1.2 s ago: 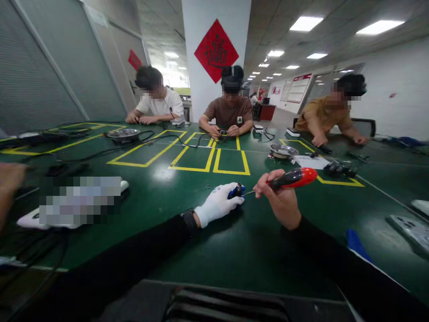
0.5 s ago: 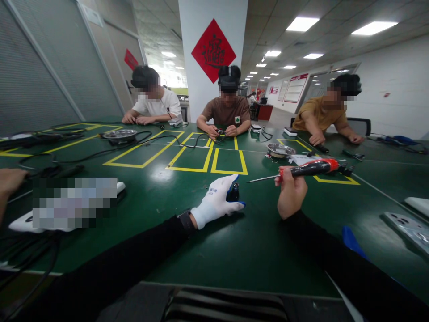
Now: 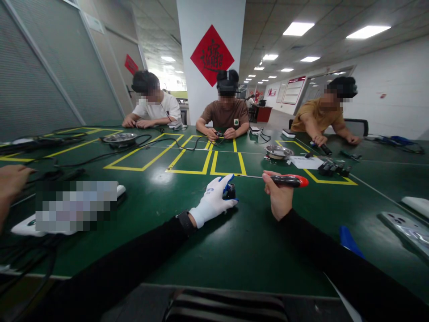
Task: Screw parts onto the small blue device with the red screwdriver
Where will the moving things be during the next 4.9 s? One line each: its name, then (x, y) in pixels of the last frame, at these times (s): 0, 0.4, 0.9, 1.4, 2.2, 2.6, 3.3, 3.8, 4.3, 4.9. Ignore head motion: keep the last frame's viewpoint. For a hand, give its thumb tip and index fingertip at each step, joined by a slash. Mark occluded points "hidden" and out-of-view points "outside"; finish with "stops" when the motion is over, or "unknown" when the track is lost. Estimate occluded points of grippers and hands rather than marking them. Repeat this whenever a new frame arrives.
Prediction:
red and black screwdriver: (278, 180) (264, 181) (252, 185) (243, 187) (262, 179) (276, 182) (264, 187) stops
left hand: (235, 201)/(233, 175) (235, 200)/(226, 169) (209, 180)/(199, 166) (206, 174)/(203, 167) (206, 169)/(210, 165) (236, 206)/(228, 172) (230, 201)/(234, 183) stops
right hand: (265, 175)/(265, 173) (262, 177)/(258, 175) (251, 184)/(252, 182) (247, 185)/(244, 185) (271, 175)/(268, 180) (285, 172)/(282, 186) (269, 179)/(269, 186) stops

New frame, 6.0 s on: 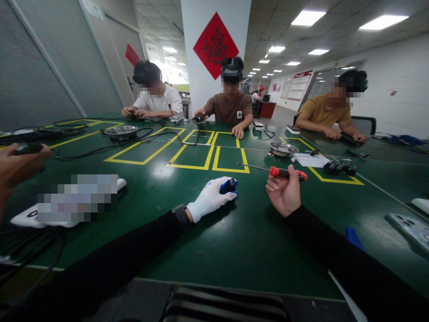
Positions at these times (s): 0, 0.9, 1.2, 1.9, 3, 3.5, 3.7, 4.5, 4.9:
red and black screwdriver: (277, 173) (276, 182) (272, 183) (273, 183) (277, 179) (276, 181) (277, 181) (270, 182) (274, 187)
right hand: (292, 165)/(277, 172) (268, 184)/(262, 180) (264, 186)/(258, 181) (258, 185)/(258, 174) (263, 179)/(264, 175) (260, 184)/(266, 180) (261, 186)/(265, 175) (260, 186)/(258, 174) (260, 190)/(259, 180)

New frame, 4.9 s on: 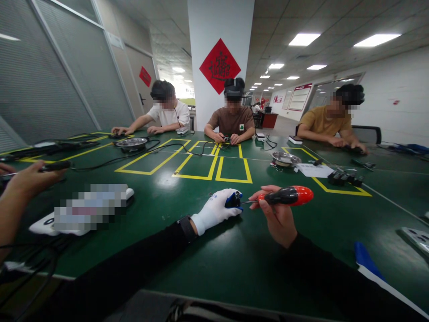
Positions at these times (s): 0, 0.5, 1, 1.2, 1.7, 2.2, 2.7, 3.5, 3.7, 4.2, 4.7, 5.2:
red and black screwdriver: (275, 198) (275, 199) (275, 199) (275, 199) (271, 202) (271, 202) (272, 202) (274, 202) (273, 201) (273, 202) (273, 199) (270, 189)

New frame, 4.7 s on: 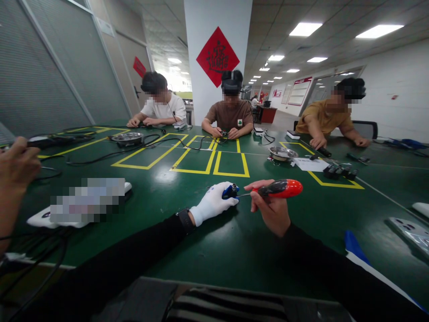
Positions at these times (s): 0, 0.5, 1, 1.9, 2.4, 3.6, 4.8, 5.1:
red and black screwdriver: (268, 191) (265, 181) (267, 183) (271, 182) (271, 199) (272, 187) (269, 187) (272, 190)
right hand: (253, 193)/(253, 189) (254, 189)/(254, 177) (255, 190)/(254, 178) (256, 186)/(258, 179) (250, 197)/(259, 191) (253, 191)/(258, 187) (254, 192)/(256, 187) (255, 190)/(261, 189)

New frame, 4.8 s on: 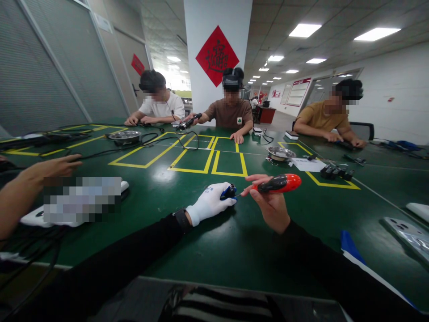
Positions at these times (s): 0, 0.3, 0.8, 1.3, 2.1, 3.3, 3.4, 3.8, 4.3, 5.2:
right hand: (252, 192)/(254, 187) (253, 190)/(259, 188) (254, 186)/(255, 182) (256, 184)/(258, 185) (256, 184)/(258, 184) (256, 185)/(258, 184) (256, 184)/(259, 183) (256, 185)/(258, 184) (257, 185)/(259, 184) (252, 191)/(250, 181)

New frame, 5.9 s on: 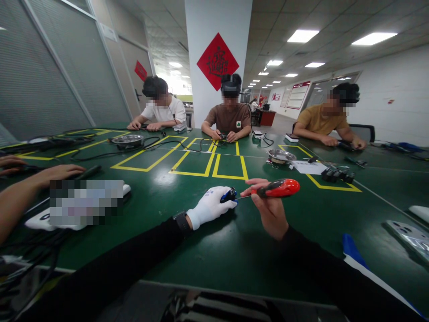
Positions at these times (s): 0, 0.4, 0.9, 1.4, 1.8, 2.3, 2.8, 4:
left hand: (236, 203)/(232, 200) (236, 202)/(233, 200) (236, 202)/(233, 199) (236, 202)/(232, 200) (236, 202)/(231, 200) (236, 202)/(232, 201) (236, 202)/(233, 199) (235, 204)/(235, 188)
right hand: (254, 195)/(254, 190) (257, 191)/(260, 183) (253, 194)/(259, 191) (254, 191)/(259, 186) (256, 192)/(253, 180) (254, 195)/(258, 184) (256, 191)/(260, 183) (254, 196)/(254, 189)

